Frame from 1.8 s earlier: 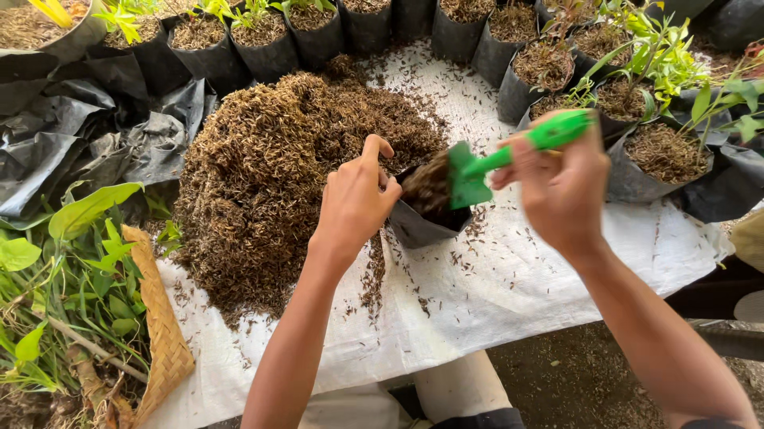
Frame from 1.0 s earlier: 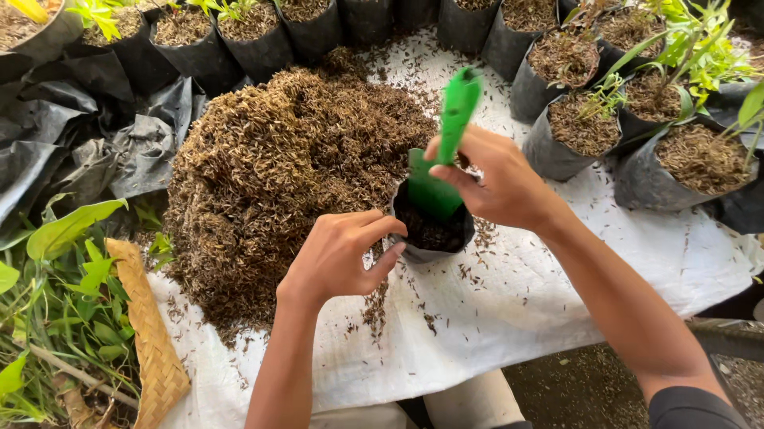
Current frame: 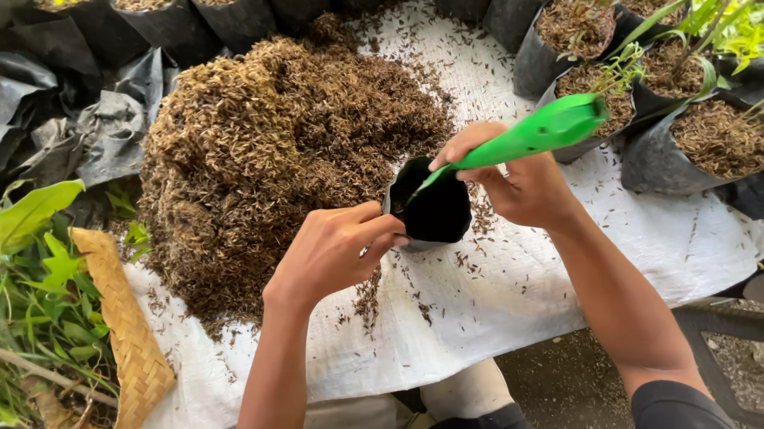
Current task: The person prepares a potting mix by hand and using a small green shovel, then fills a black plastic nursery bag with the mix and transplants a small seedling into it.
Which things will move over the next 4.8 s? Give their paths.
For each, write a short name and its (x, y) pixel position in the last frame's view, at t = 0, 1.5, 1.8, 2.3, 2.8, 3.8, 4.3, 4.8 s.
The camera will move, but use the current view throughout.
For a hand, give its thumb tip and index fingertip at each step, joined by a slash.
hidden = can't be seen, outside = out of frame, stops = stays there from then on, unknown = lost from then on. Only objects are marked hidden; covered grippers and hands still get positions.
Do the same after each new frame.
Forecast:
small green shovel: (489, 155) (599, 174) (534, 176) (467, 125) (527, 132) (448, 126) (474, 128) (474, 148)
left hand: (398, 238)/(397, 237) (453, 252)/(431, 248) (451, 250)/(434, 249) (419, 239)/(402, 236) (408, 248)/(402, 232) (383, 229)/(388, 227) (387, 226)/(388, 223) (392, 230)/(395, 227)
right hand: (455, 168)/(450, 161) (617, 167)/(629, 168) (533, 170)/(546, 176) (447, 124)/(460, 125) (525, 126)/(538, 122) (430, 139)/(433, 129) (468, 122)/(465, 116) (449, 163)/(442, 157)

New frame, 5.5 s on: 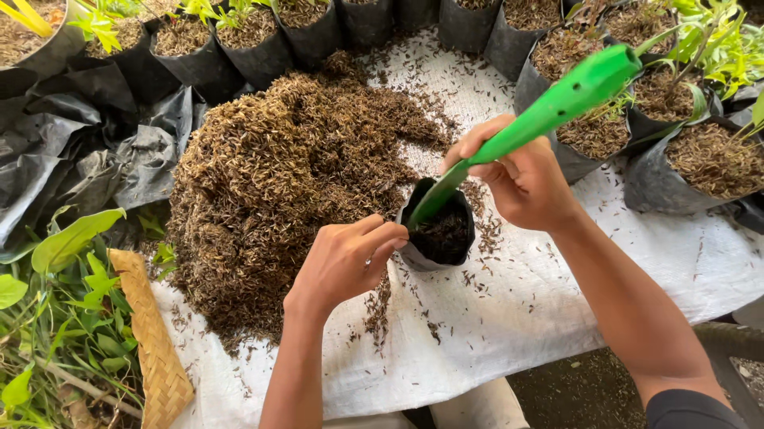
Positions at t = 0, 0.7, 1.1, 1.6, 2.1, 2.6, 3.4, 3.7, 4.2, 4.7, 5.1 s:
small green shovel: (495, 149) (473, 165) (463, 168) (476, 171) (502, 104) (453, 147) (534, 121) (495, 176) (495, 159) (475, 175) (477, 174)
left hand: (394, 243)/(402, 245) (399, 243)/(405, 241) (420, 253)/(419, 255) (415, 253)/(408, 253) (423, 253)/(405, 253) (413, 239)/(400, 245) (420, 260)/(407, 245) (422, 264)/(413, 261) (425, 271)/(415, 259) (421, 268)/(416, 260) (423, 272)/(417, 268)
right hand: (465, 161)/(456, 156) (458, 182)/(447, 171) (443, 182)/(435, 172) (460, 191)/(449, 183) (495, 98)/(510, 98) (441, 145)/(454, 142) (518, 110)/(524, 115) (480, 183)/(481, 171) (482, 165)/(475, 153) (452, 185)/(442, 179) (457, 182)/(452, 166)

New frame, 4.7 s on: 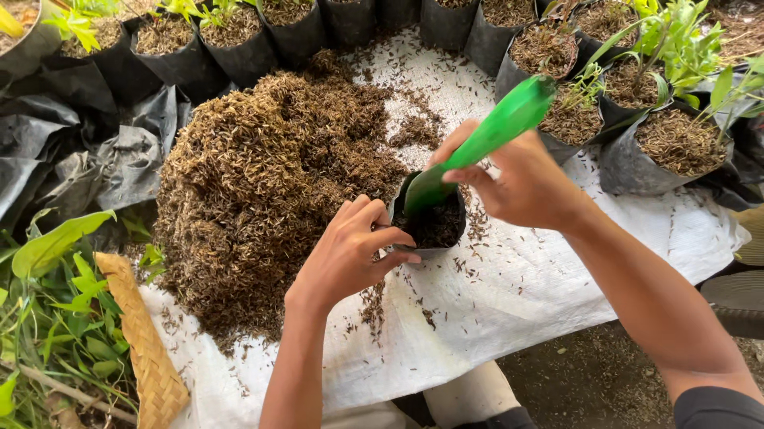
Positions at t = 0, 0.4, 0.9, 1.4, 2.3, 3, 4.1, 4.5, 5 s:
small green shovel: (463, 158) (466, 158) (446, 170) (439, 183) (496, 61) (425, 112) (473, 114) (464, 125) (464, 131)
left hand: (414, 255)/(409, 248) (417, 259)/(410, 255) (404, 253)/(398, 241) (404, 248)/(395, 243) (417, 259)/(409, 244) (421, 259)/(406, 246) (406, 246)/(389, 223) (408, 251)/(392, 223) (408, 259)/(388, 218)
right hand: (442, 170)/(432, 164) (447, 167)/(442, 151) (427, 177)/(420, 169) (424, 188)/(417, 187) (496, 50)/(508, 45) (415, 114)/(425, 105) (478, 105)/(477, 91) (463, 127)/(459, 113) (450, 142)/(449, 129)

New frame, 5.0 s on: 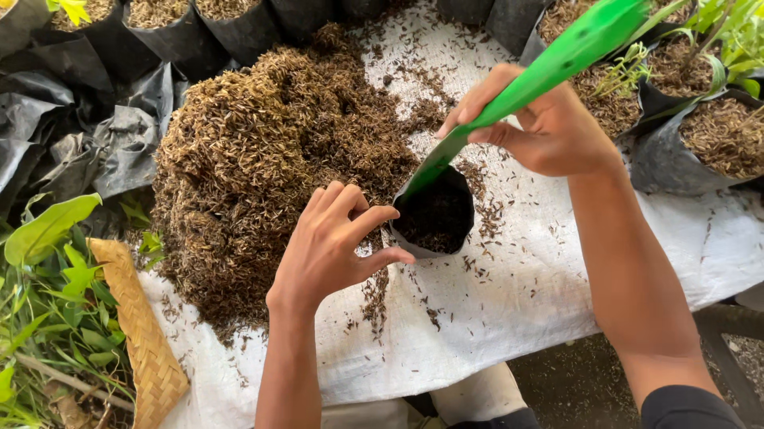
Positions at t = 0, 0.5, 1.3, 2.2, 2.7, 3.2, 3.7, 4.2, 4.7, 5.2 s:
small green shovel: (483, 122) (471, 126) (485, 131) (425, 129) (484, 84) (542, 119) (517, 164) (514, 241) (526, 186) (494, 185)
black plastic nursery bag: (432, 214) (435, 216) (439, 215) (435, 216) (435, 216) (437, 218) (438, 217) (434, 222) (437, 224) (436, 231)
left hand: (414, 261)/(394, 215) (422, 256)/(408, 238) (431, 256)/(418, 247) (422, 219)/(391, 156) (394, 196)/(381, 190) (406, 208)/(387, 169) (391, 199)/(390, 160) (390, 194)/(390, 148) (419, 262)/(423, 228) (401, 251)/(398, 251)
right hand: (466, 134)/(465, 120) (457, 139)/(452, 126) (466, 149)/(457, 135) (416, 129)/(419, 126) (476, 66)/(476, 70) (499, 121)/(502, 109) (470, 149)/(470, 141) (459, 199)/(448, 193) (464, 147)/(455, 141) (450, 162)/(452, 144)

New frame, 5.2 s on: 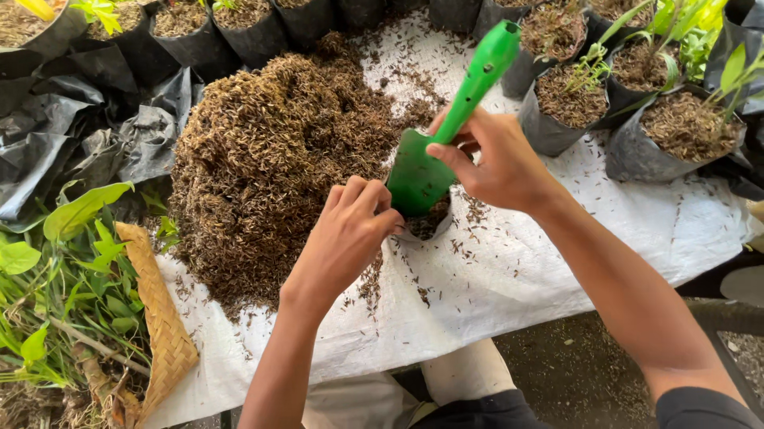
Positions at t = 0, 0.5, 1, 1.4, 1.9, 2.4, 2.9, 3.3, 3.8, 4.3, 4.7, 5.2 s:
small green shovel: (442, 138) (469, 130) (460, 126) (450, 129) (448, 141) (446, 151) (463, 97) (415, 147) stops
black plastic nursery bag: (423, 212) (422, 201) (425, 200) (426, 201) (422, 206) (420, 203) (430, 180) (431, 179) (429, 189) stops
thin-leaved seedling: hidden hidden hidden hidden hidden hidden hidden hidden hidden hidden outside (69, 241)
thin-leaved seedling: hidden hidden hidden hidden hidden hidden hidden hidden hidden hidden outside (46, 244)
left hand: (392, 230)/(389, 230) (416, 237)/(412, 230) (421, 245)/(422, 219) (420, 234)/(420, 222) (405, 235)/(406, 226) (394, 232)/(393, 214) (430, 220)/(441, 217) (442, 228)/(425, 216) (60, 400)/(40, 385) (72, 382)/(14, 384) (2, 366)/outside (70, 263)/outside
right hand: (431, 146)/(432, 130) (456, 132)/(446, 125) (448, 125)/(439, 117) (437, 138)/(427, 130) (437, 150)/(427, 141) (438, 157)/(428, 154) (491, 101)/(476, 94) (404, 121)/(406, 98) (148, 349)/(154, 337) (64, 385)/(94, 379) (26, 373)/(31, 356) (76, 271)/(87, 245)

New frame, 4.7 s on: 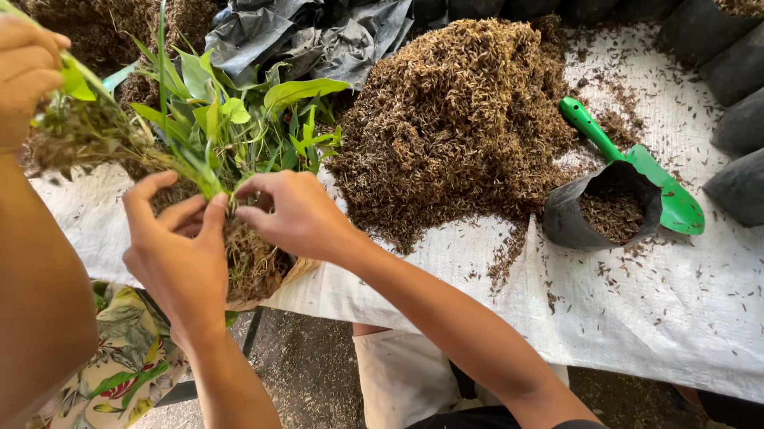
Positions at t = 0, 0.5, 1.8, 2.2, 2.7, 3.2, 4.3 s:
thin-leaved seedling: (220, 191) (352, 118) (556, 104) (531, 115) (465, 130) (371, 151) (534, 108)
thin-leaved seedling: (207, 181) (337, 113) (519, 83) (494, 102) (355, 120) (289, 141) (280, 122)
left hand: (227, 200)/(174, 181) (349, 137)/(310, 101) (532, 127)/(489, 63) (509, 144)/(476, 91) (384, 146)/(340, 116) (322, 161)/(261, 137) (304, 128)/(251, 117)
right hand: (236, 214)/(235, 202) (349, 146)/(342, 127) (526, 141)/(530, 113) (503, 151)/(504, 126) (443, 156)/(446, 133) (339, 189)/(345, 151) (500, 115)/(526, 82)

